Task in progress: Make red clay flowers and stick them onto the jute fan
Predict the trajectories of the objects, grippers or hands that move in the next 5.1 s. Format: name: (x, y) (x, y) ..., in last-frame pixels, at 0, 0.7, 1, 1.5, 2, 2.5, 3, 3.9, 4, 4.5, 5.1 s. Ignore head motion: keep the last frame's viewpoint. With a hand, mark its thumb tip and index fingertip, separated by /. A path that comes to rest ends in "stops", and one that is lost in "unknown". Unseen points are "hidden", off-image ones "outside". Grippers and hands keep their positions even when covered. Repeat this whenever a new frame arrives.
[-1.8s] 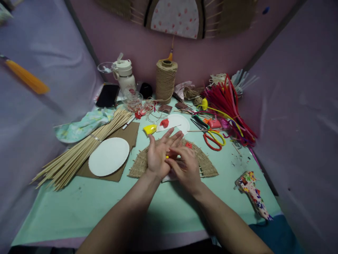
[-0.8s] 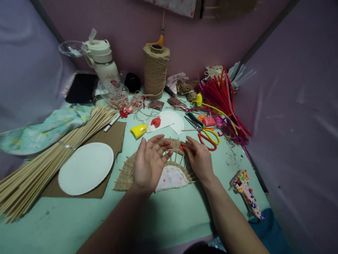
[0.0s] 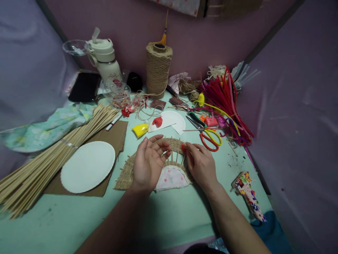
red clay lump: (157, 121) (157, 121) (157, 121) (157, 121) (157, 121) (157, 121) (157, 121) (172, 126) (172, 136) (171, 146) (174, 148)
left hand: (147, 137)/(161, 137) (146, 137)/(159, 137) (145, 136)/(158, 136) (143, 136)/(157, 136) (149, 137)/(154, 138) (168, 148)/(170, 149) (156, 136)/(153, 125) (173, 131)/(172, 115) (174, 140)/(172, 122) (169, 147)/(175, 129) (172, 150)/(179, 142)
right hand: (188, 151)/(185, 143) (193, 153)/(187, 144) (190, 154)/(184, 146) (191, 152)/(187, 144) (225, 157)/(242, 151) (220, 148)/(223, 142) (207, 132)/(208, 127) (195, 135)/(192, 129) (187, 140)/(186, 131) (176, 146)/(173, 142) (181, 146)/(178, 146)

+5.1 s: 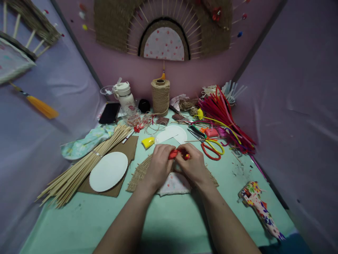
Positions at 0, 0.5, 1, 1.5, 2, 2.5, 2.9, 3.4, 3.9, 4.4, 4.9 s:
red clay lump: (173, 154) (161, 147) (164, 133) (162, 138) stops
small red clay piece: hidden (199, 141) (194, 140) (182, 146) (169, 152) (170, 152) (171, 154) (169, 156) hidden hidden hidden
red clay scrap: hidden hidden hidden hidden hidden hidden hidden (177, 158) (224, 156) (209, 154) (184, 137)
left hand: (172, 157)/(177, 150) (165, 147)/(164, 140) (166, 137)/(166, 133) (180, 151)/(181, 151) (169, 152)/(167, 149) (169, 152)/(166, 147) (171, 153)/(167, 151) (170, 155)/(168, 152) (131, 137)/(136, 146) (137, 152)/(139, 156) (141, 153)/(141, 154)
right hand: (179, 153)/(177, 153) (200, 141)/(198, 138) (194, 140)/(192, 139) (182, 148)/(183, 142) (175, 153)/(166, 151) (172, 155)/(169, 151) (172, 155)/(168, 154) (179, 158)/(181, 159) (227, 153)/(225, 155) (210, 153)/(209, 155) (185, 138)/(183, 135)

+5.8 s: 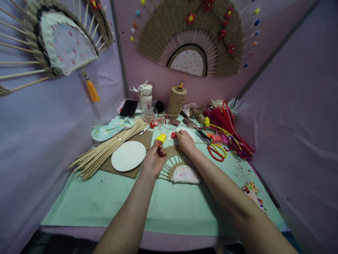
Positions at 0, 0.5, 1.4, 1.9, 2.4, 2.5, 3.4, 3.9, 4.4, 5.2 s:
small red clay piece: hidden hidden (173, 145) (179, 150) hidden hidden hidden hidden hidden hidden
left hand: (156, 140)/(160, 142) (156, 139)/(160, 142) (172, 149)/(173, 143) (171, 138)/(183, 135) (160, 136)/(176, 133) (160, 136)/(177, 133) (165, 139)/(182, 137) (165, 140)/(183, 137) (166, 141)/(184, 138) (164, 140)/(181, 137)
right hand: (179, 137)/(174, 136) (180, 134)/(178, 134) (191, 146)/(187, 143) (184, 160)/(188, 141) (166, 189)/(171, 152) (167, 185)/(173, 150) (169, 189)/(175, 152) (171, 199)/(174, 158) (172, 194)/(179, 154) (175, 200)/(181, 156)

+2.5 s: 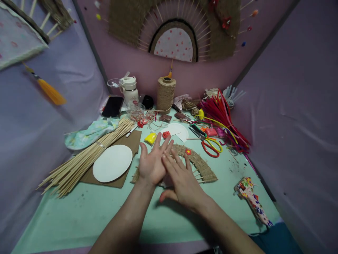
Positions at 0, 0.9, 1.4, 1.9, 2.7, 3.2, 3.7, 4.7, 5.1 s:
left hand: (144, 141)/(164, 134) (151, 143)/(171, 138) (151, 144)/(172, 138) (152, 144)/(173, 139) (149, 144)/(169, 137) (148, 144)/(170, 137) (150, 145)/(173, 139) (153, 144)/(175, 139) (153, 143)/(175, 139)
right hand: (154, 196)/(159, 155) (156, 201)/(162, 157) (159, 212)/(161, 165) (160, 205)/(166, 160) (162, 214)/(167, 163) (163, 218)/(164, 167) (163, 221)/(162, 168) (167, 213)/(168, 161) (171, 181)/(167, 164)

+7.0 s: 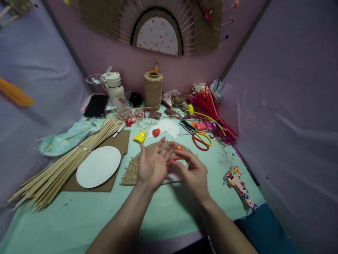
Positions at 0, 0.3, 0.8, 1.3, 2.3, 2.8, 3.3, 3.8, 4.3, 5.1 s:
small red clay piece: (172, 161) (197, 149) (191, 150) (189, 151) hidden hidden hidden hidden hidden (189, 150)
left hand: (143, 143)/(165, 137) (145, 142)/(165, 138) (143, 143)/(163, 138) (144, 143)/(164, 139) (143, 143)/(161, 139) (143, 143)/(161, 139) (157, 144)/(169, 143) (183, 157)/(187, 151) (182, 157)/(187, 150) (184, 157)/(186, 153)
right hand: (175, 160)/(176, 152) (200, 150)/(202, 144) (192, 150)/(191, 146) (190, 149)/(188, 151) (193, 156)/(187, 151) (194, 157)/(188, 151) (194, 156)/(188, 150) (195, 156)/(187, 149) (195, 156)/(186, 150) (196, 156)/(193, 143)

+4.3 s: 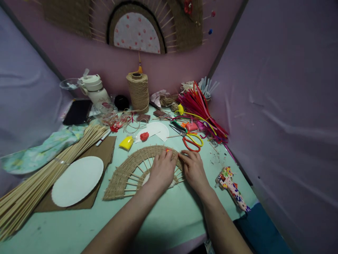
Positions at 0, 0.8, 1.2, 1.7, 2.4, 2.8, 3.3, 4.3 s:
red clay lump: (144, 136) (144, 136) (144, 136) (144, 136) (145, 135) (144, 135) (141, 128) (150, 147)
left hand: (171, 163)/(177, 154) (173, 162)/(176, 157) (172, 166)/(173, 162) (161, 167)/(162, 163) (147, 138)/(144, 131) (145, 135)/(142, 128) (142, 131)/(134, 116) (154, 148)/(149, 132)
right hand: (185, 160)/(176, 153) (186, 160)/(182, 146) (185, 159)/(181, 147) (186, 160)/(180, 152) (193, 143)/(193, 132) (159, 130)/(152, 120) (155, 129)/(149, 121) (158, 148)/(159, 135)

